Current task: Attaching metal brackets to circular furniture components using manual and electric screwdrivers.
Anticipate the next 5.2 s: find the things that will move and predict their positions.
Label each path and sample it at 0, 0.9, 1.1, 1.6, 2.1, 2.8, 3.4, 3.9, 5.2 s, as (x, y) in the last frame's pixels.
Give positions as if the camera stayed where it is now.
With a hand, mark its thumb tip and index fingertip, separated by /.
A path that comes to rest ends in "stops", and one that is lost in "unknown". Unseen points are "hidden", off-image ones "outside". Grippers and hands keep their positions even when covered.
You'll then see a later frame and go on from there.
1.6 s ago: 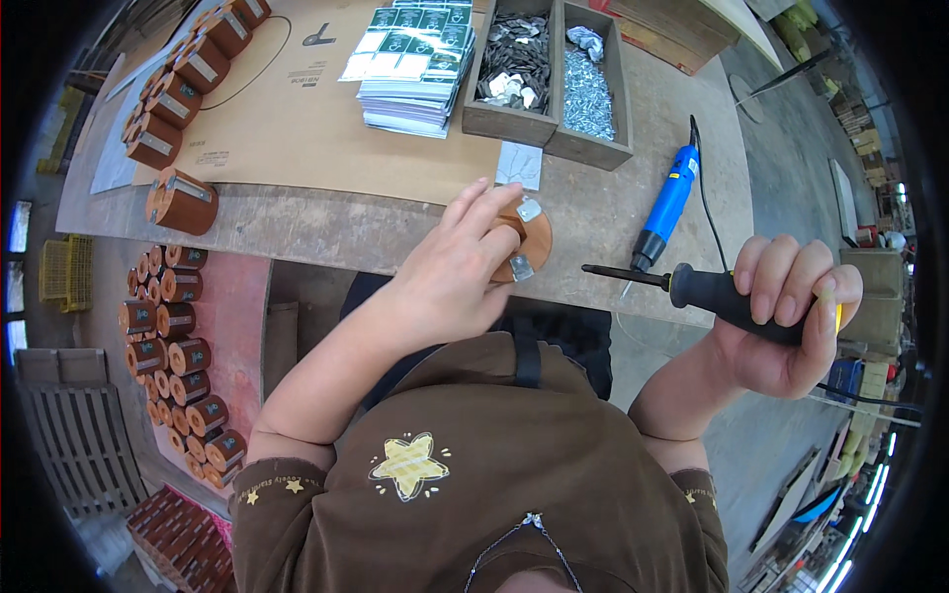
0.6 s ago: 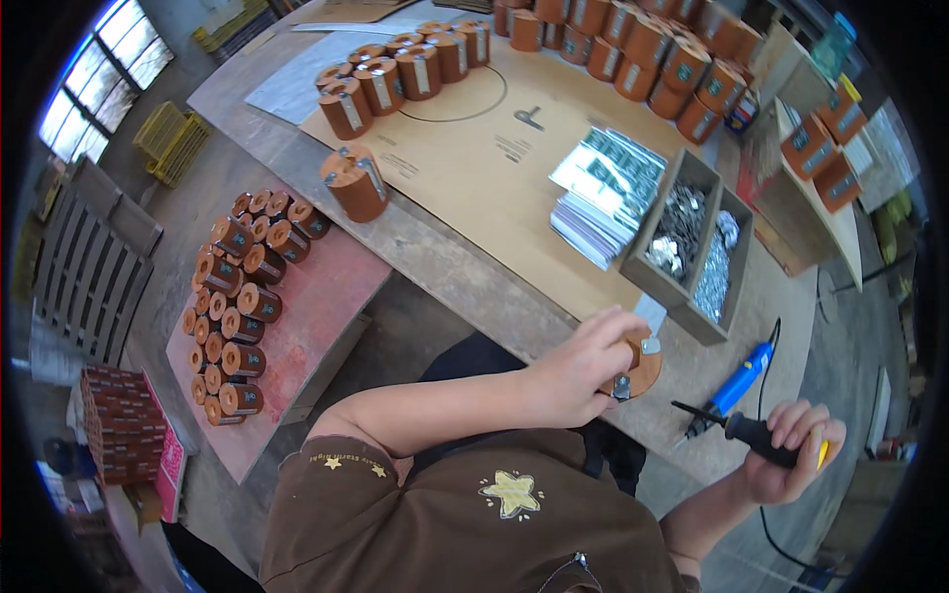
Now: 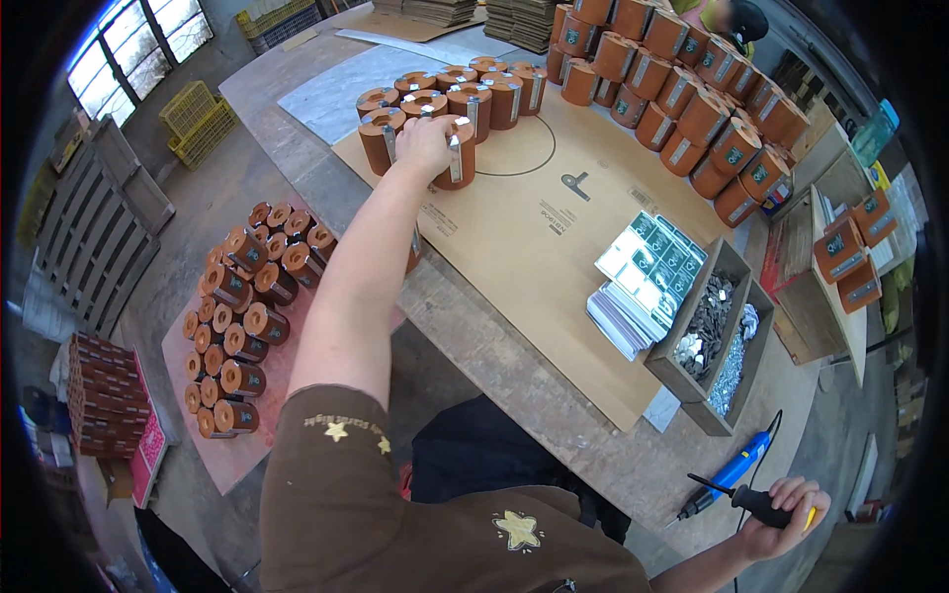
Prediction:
orange-brown cylindrical furniture leg: (412, 252) (441, 267) (608, 446) (660, 488) (662, 489) (659, 487) (650, 468) stops
black and yellow manual screwdriver: (755, 503) (751, 501) (748, 536) (728, 567) (721, 560) (740, 567) (732, 575) (722, 561) (714, 535)
left hand: (455, 154)/(451, 128) (440, 311)/(428, 279) (570, 462)/(580, 441) (617, 502)/(641, 490) (637, 512)/(650, 494) (629, 512)/(652, 495) (615, 482)/(643, 464) (629, 491)/(642, 472) (621, 492)/(636, 479)
right hand: (808, 501)/(802, 504) (807, 507)/(800, 509) (804, 553)/(802, 547) (775, 590)/(774, 576) (769, 577)/(767, 570) outside/(790, 588) outside/(782, 590) (778, 586)/(777, 575) (762, 556)/(768, 540)

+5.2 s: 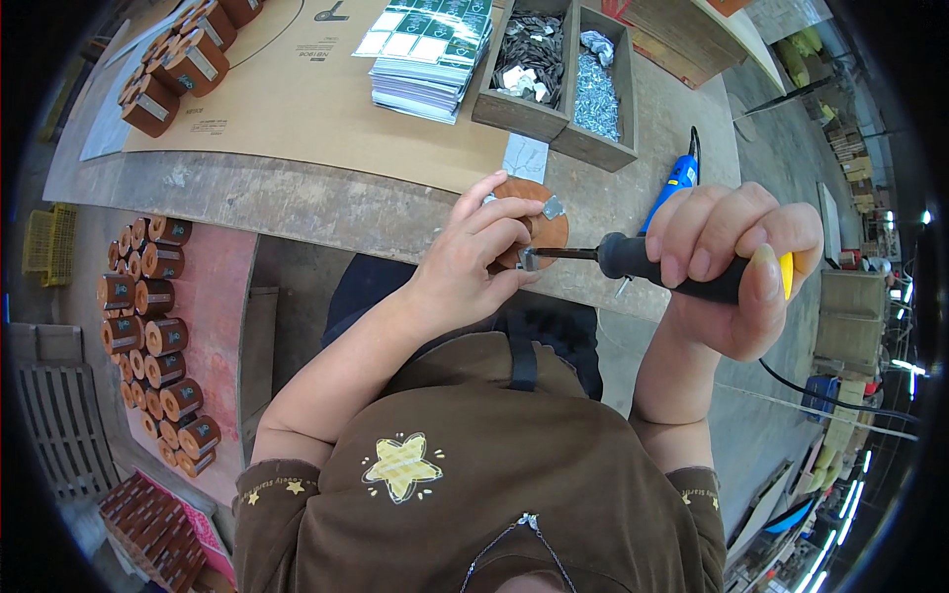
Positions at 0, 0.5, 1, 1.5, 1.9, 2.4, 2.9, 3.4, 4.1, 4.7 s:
orange-brown cylindrical furniture leg: (526, 225) (529, 224) (526, 225) (524, 223) (528, 225) (530, 226) (486, 220) (481, 213) stops
black and yellow manual screwdriver: (649, 259) (644, 256) (630, 238) (590, 245) (634, 223) (662, 213) (740, 282) (693, 290) (679, 280) (685, 277)
left hand: (519, 273)/(520, 246) (524, 275)/(521, 248) (526, 277)/(520, 248) (530, 276)/(519, 247) (518, 280)/(520, 249) (522, 277)/(520, 246) (442, 252)/(471, 219) (487, 261)/(485, 230) (494, 248)/(477, 228) (484, 261)/(502, 243)
right hand: (773, 271)/(765, 239) (767, 286)/(759, 255) (757, 267)/(718, 208) (624, 200)/(671, 182) (715, 222)/(729, 184) (723, 184)/(733, 165) (847, 312)/(846, 299) (811, 300)/(815, 285) (794, 282)/(797, 265) (794, 276)/(795, 263)

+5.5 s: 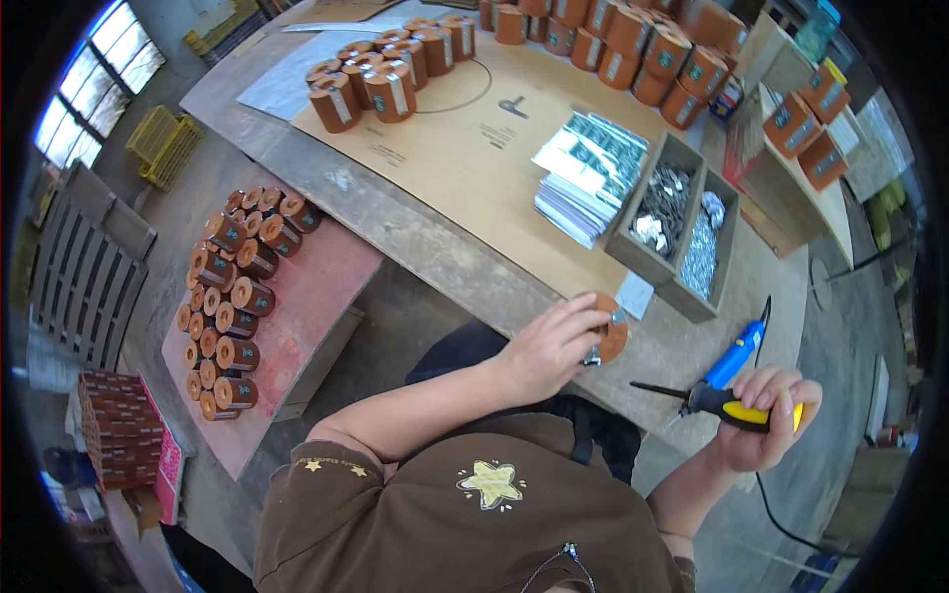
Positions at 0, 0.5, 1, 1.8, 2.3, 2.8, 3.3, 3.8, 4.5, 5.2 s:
orange-brown cylindrical furniture leg: (596, 329) (381, 139) (351, 115) stops
orange-brown cylindrical furniture leg: (211, 268) (211, 268) (211, 268) (211, 268) (211, 268) (211, 268) (211, 268) (207, 286) (271, 221) (635, 359)
black and yellow manual screwdriver: (718, 403) (725, 377) (705, 333) (731, 348) (768, 315) (755, 273) hidden hidden hidden (733, 265)
left hand: (576, 366)/(598, 336) (378, 160)/(370, 135) (358, 120)/(341, 99) (622, 363)/(618, 365) (564, 314)/(563, 306) (568, 320)/(572, 303) (494, 263)/(488, 251) (218, 254)/(197, 263) (261, 247)/(248, 227) (616, 393)/(633, 359)
right hand: (787, 400)/(789, 399) (790, 365)/(789, 369) (768, 331)/(772, 334) (793, 349)/(786, 352) (797, 340)/(790, 339) (758, 273)/(768, 281) (767, 264)/(759, 265) (815, 325)/(815, 324) (755, 367)/(757, 368) (714, 349)/(714, 338)

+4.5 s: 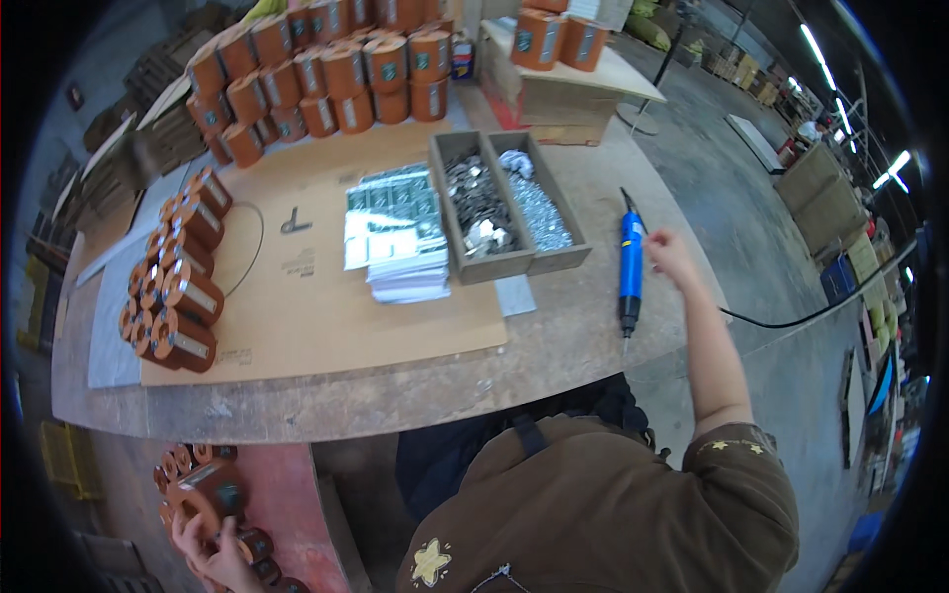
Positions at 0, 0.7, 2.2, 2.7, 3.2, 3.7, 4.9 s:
orange-brown cylindrical furniture leg: (208, 497) (569, 343) stops
blue corded electric screwdriver: (630, 267) (630, 262) (675, 272) (764, 314) (758, 349) (760, 361) (853, 352)
small silver screw: hidden hidden (554, 277) (603, 357) (610, 384) (637, 401) (750, 394)
left hand: (223, 522)/(199, 517) (566, 380)/(554, 349) (553, 264)/(553, 254) (590, 358)/(605, 360) (600, 380)/(611, 390) (621, 396)/(623, 408) (444, 238)/(445, 230)
right hand: (647, 245)/(648, 244) (603, 267)/(596, 257) (658, 253)/(637, 245) (816, 291)/(795, 234) (796, 333)/(776, 266) (792, 384)/(790, 299) (792, 349)/(795, 296)

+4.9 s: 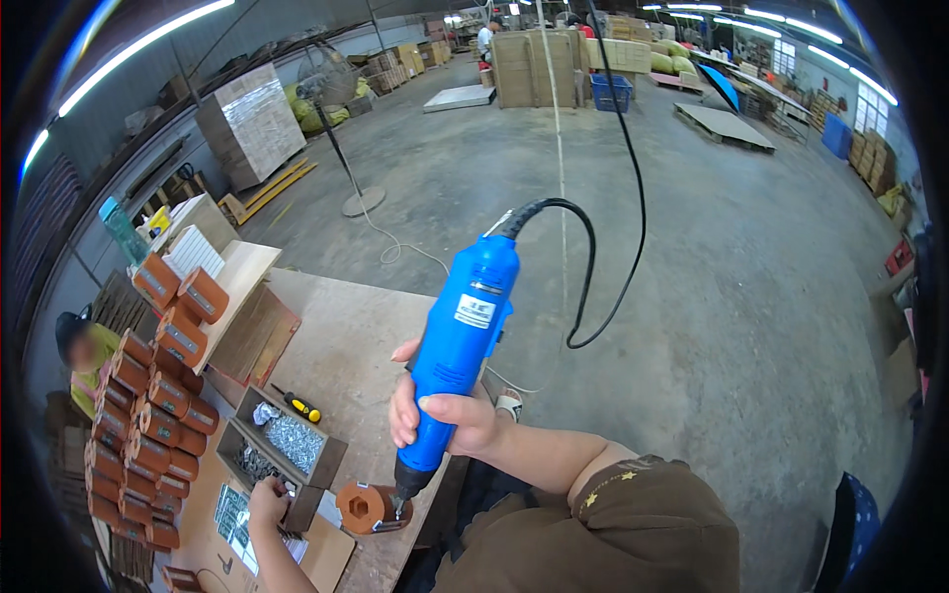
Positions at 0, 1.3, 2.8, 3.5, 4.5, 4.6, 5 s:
blue corded electric screwdriver: (452, 356) (436, 348) (415, 390) (421, 419) (434, 410) stops
small silver screw: (397, 517) (392, 514) hidden (421, 529) (421, 525) stops
small silver metal bracket: hidden (346, 520) hidden (346, 536) (342, 528) (341, 530) (368, 516)
left hand: (285, 499)/(280, 493) (335, 524)/(329, 520) (342, 535)/(341, 532) (342, 540)/(343, 535) (345, 541)/(340, 532) (349, 546)/(343, 536) (376, 533)/(368, 525)
right hand: (430, 407)/(396, 347) (417, 396)/(381, 343) (425, 389)/(379, 351) (422, 392)/(367, 357) (440, 379)/(384, 347) stops

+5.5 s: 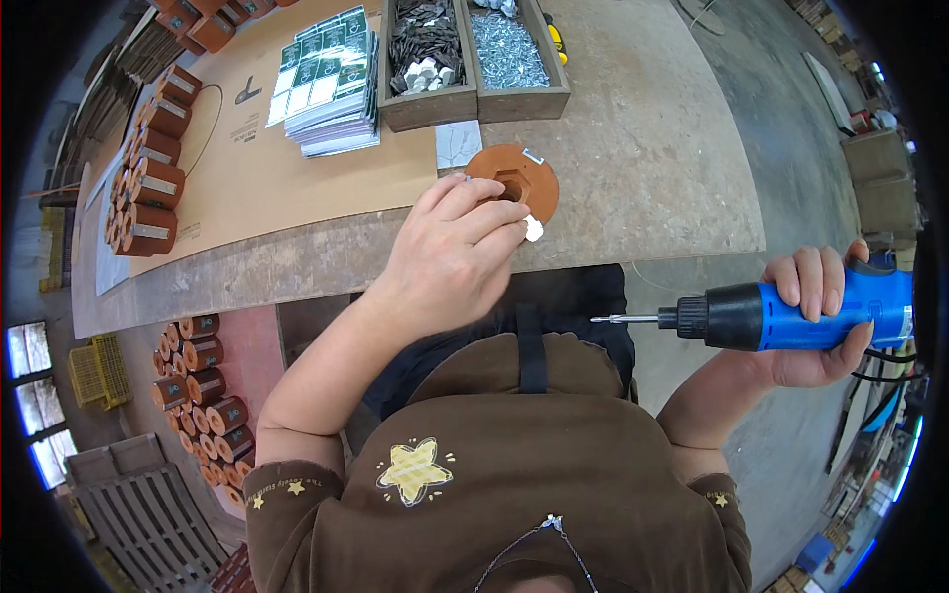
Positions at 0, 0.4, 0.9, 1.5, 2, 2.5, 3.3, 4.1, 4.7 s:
blue corded electric screwdriver: (805, 313) (807, 308) (791, 263) (723, 171) (715, 172) (685, 144) (657, 112) (661, 98) (707, 58)
small silver screw: (599, 319) (595, 309) (556, 252) (491, 211) (488, 211) (480, 213) (477, 208) (483, 211) hidden
left hand: (509, 251)/(519, 230) (524, 240)/(518, 216) (524, 239)/(520, 207) (525, 240)/(520, 209) (526, 242)/(519, 209) (526, 242)/(519, 211) (525, 241)/(519, 213) (526, 239)/(520, 211) (528, 238)/(518, 203)
right hand: (866, 340)/(861, 233) (867, 340)/(863, 225) (883, 305)/(872, 153) (797, 178)/(744, 12) (765, 180)/(725, 19) (673, 132)/outside (588, 109)/outside (555, 114)/outside (553, 127)/outside

